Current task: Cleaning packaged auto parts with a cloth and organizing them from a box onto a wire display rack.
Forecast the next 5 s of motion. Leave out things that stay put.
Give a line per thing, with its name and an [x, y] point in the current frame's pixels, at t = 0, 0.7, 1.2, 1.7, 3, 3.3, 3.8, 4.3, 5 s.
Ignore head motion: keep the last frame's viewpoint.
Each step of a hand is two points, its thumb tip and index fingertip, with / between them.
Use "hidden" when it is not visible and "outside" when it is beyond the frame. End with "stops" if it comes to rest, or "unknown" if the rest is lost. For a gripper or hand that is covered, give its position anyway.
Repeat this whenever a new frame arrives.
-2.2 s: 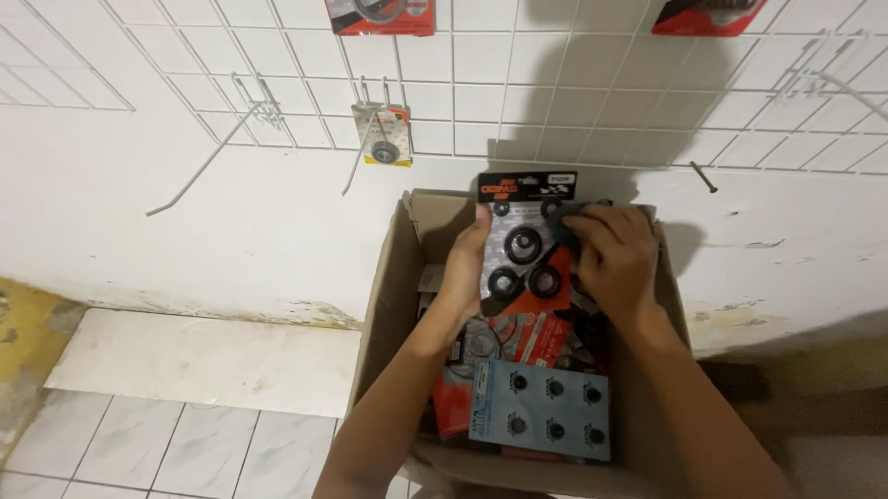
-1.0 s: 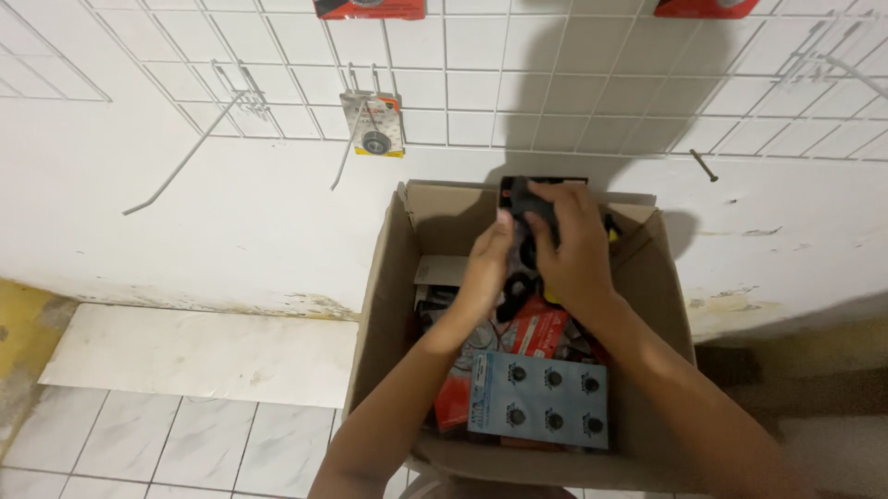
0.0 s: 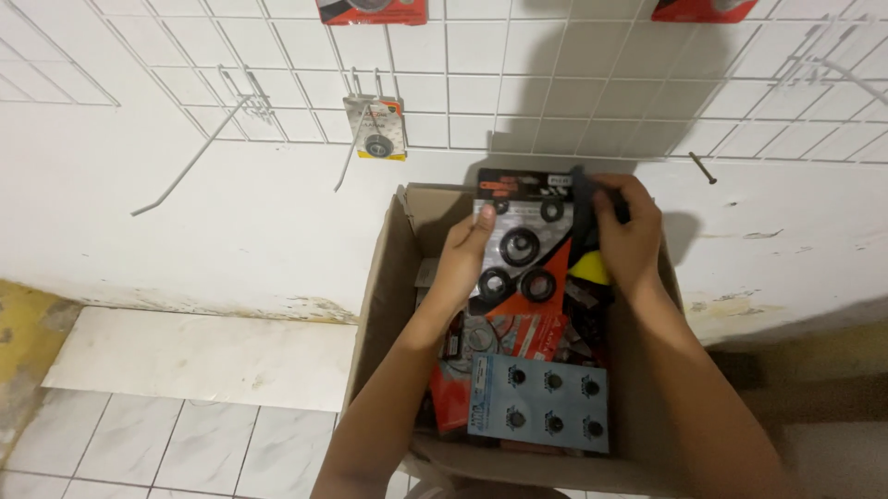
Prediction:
black, grey and orange oil seal kit pack: [522, 244] [496, 229] [521, 243] [523, 252] [492, 237] [500, 244] [477, 244] [504, 253] [489, 228]
dark grey and yellow cloth: [590, 229] [493, 268] [502, 261] [538, 241] [568, 227] [552, 231] [570, 232] [539, 247] [471, 289]
left hand: [496, 202]/[520, 215] [448, 209]/[505, 213] [479, 216]/[521, 223] [497, 217]/[523, 222] [485, 209]/[504, 212] [492, 207]/[511, 216] [488, 202]/[465, 206] [468, 215]/[501, 218] [475, 216]/[492, 187]
right hand: [593, 190]/[592, 181] [482, 274]/[487, 227] [505, 262]/[500, 217] [528, 233]/[532, 186] [565, 192]/[590, 176] [549, 214]/[571, 182] [581, 184]/[610, 172] [526, 220]/[564, 173] [466, 328]/[446, 272]

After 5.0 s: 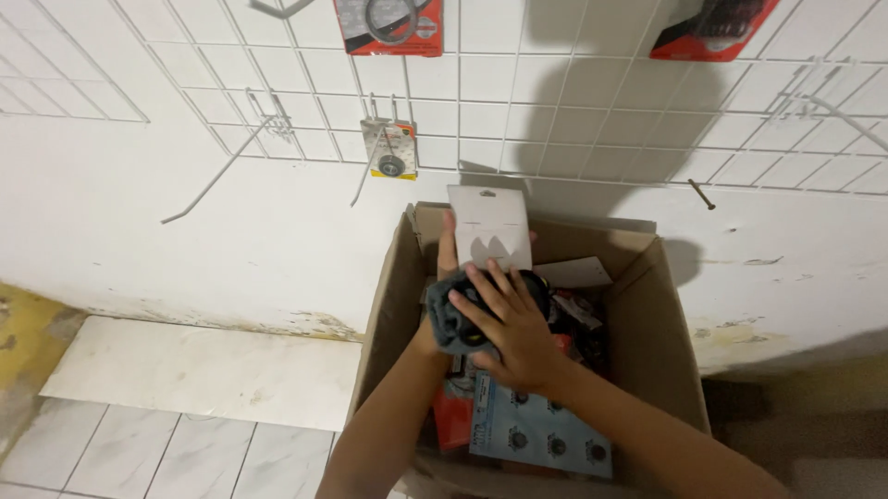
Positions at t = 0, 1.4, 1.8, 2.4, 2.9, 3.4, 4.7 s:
black, grey and orange oil seal kit pack: [493, 249] [511, 264] [513, 252] [520, 276] [516, 281] [520, 267] [517, 268]
dark grey and yellow cloth: [475, 308] [486, 262] [469, 297] [549, 214] [525, 230] [484, 264] [489, 262]
left hand: [480, 237]/[496, 210] [481, 210]/[520, 235] [480, 205]/[514, 230] [493, 232]/[520, 241] [487, 226]/[529, 236] [491, 221]/[518, 236] [485, 216]/[516, 235]
right hand: [469, 346]/[451, 291] [501, 304]/[500, 249] [494, 323]/[470, 279] [537, 238]/[572, 189] [505, 271]/[536, 213] [504, 302]/[494, 257] [505, 294]/[515, 248]

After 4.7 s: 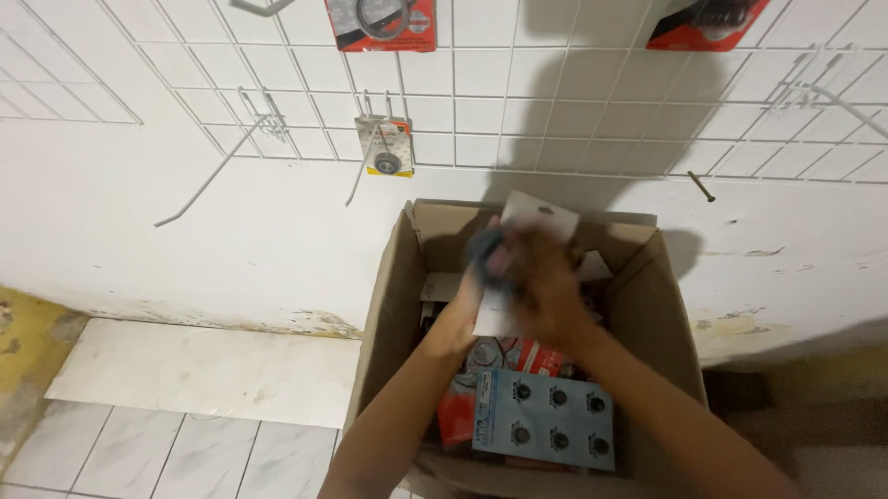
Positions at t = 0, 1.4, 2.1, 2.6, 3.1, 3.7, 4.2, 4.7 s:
black, grey and orange oil seal kit pack: [522, 266] [524, 249] [530, 254] [540, 256] [538, 257] [523, 251] [522, 252] [503, 233]
dark grey and yellow cloth: [494, 261] [590, 240] [555, 221] [551, 247] [543, 247] [566, 216] [545, 227] [540, 259]
left hand: [489, 214]/[521, 233] [513, 248]/[504, 226] [516, 255]/[520, 225] [521, 262]/[534, 227] [516, 259]/[525, 221] [511, 256]/[516, 220] [506, 249]/[509, 216] [477, 208]/[471, 202]
right hand: [510, 292]/[520, 246] [539, 238]/[560, 237] [569, 249]/[544, 200] [542, 264]/[507, 231] [532, 264]/[496, 237] [574, 246]/[540, 203] [553, 251]/[529, 206] [535, 273]/[498, 248]

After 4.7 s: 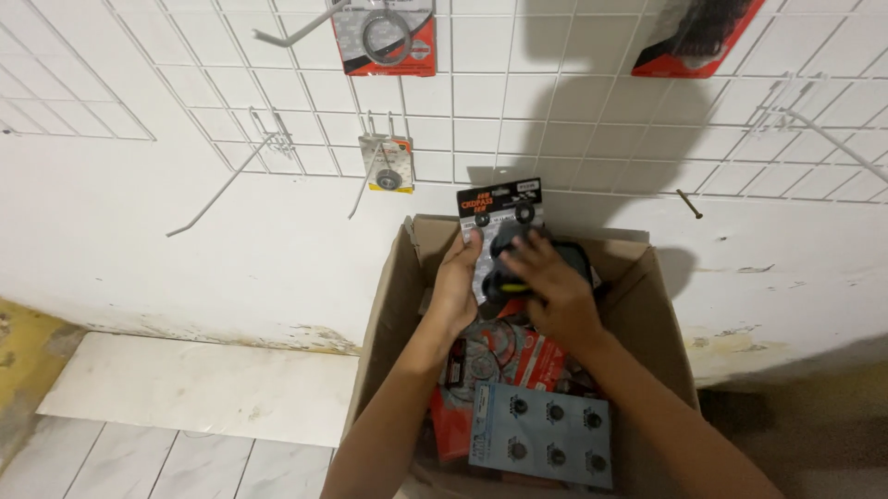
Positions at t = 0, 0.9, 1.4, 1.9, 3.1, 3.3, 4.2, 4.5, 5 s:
black, grey and orange oil seal kit pack: [502, 247] [497, 256] [541, 283] [482, 65] [493, 119] [495, 124] [501, 126] [475, 59] hidden
dark grey and yellow cloth: [538, 272] [568, 386] hidden hidden hidden hidden hidden hidden [578, 373]
left hand: [478, 222]/[472, 217] [465, 245]/[462, 226] [500, 284]/[508, 243] [437, 60]/outside [449, 111]/[448, 72] [455, 120]/[452, 79] [458, 139]/[455, 93] [467, 178]/[473, 138] [493, 260]/[505, 242]
right hand: [533, 286]/[497, 261] [524, 353]/[537, 334] [585, 301]/[584, 271] [520, 100]/[568, 23] [525, 140]/[551, 82] [529, 150]/[550, 96] [537, 173]/[548, 114] [530, 214]/[527, 160] [538, 287]/[507, 254]

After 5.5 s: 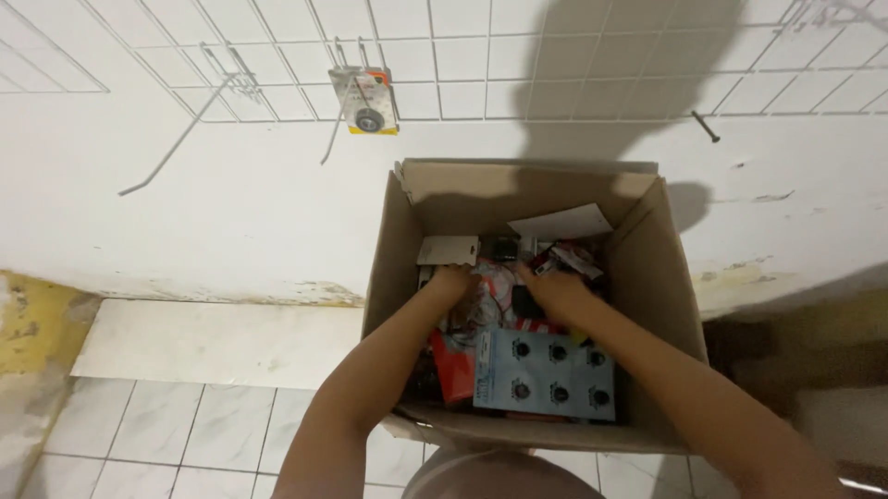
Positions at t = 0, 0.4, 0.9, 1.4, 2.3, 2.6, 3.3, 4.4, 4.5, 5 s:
dark grey and yellow cloth: [544, 305] [561, 271] [550, 259] [544, 262] [579, 243] [593, 268] [550, 298] [561, 270] [579, 267] [542, 287]
light blue card of six seals: [544, 373] [537, 387] [509, 310] [496, 299] stops
small white and yellow single seal pack: hidden hidden hidden hidden [572, 333] [548, 307] [545, 307] [541, 283] [546, 287] [547, 293]
left hand: [467, 299]/[475, 283] [522, 361]/[520, 319] [484, 287]/[497, 261] [547, 390]/[567, 356] [557, 303]/[564, 287] [519, 257]/[537, 259] [525, 247]/[556, 262] [524, 230]/[559, 242] [527, 245]/[559, 257] [542, 242]/[579, 251]
right hand: [543, 303]/[521, 270] [563, 275]/[551, 250] [556, 269]/[544, 229] [545, 268]/[533, 232] [581, 238]/[599, 202] [595, 265]/[590, 235] [548, 306]/[551, 280] [548, 281]/[551, 264] [562, 275]/[567, 265] [531, 299]/[536, 276]

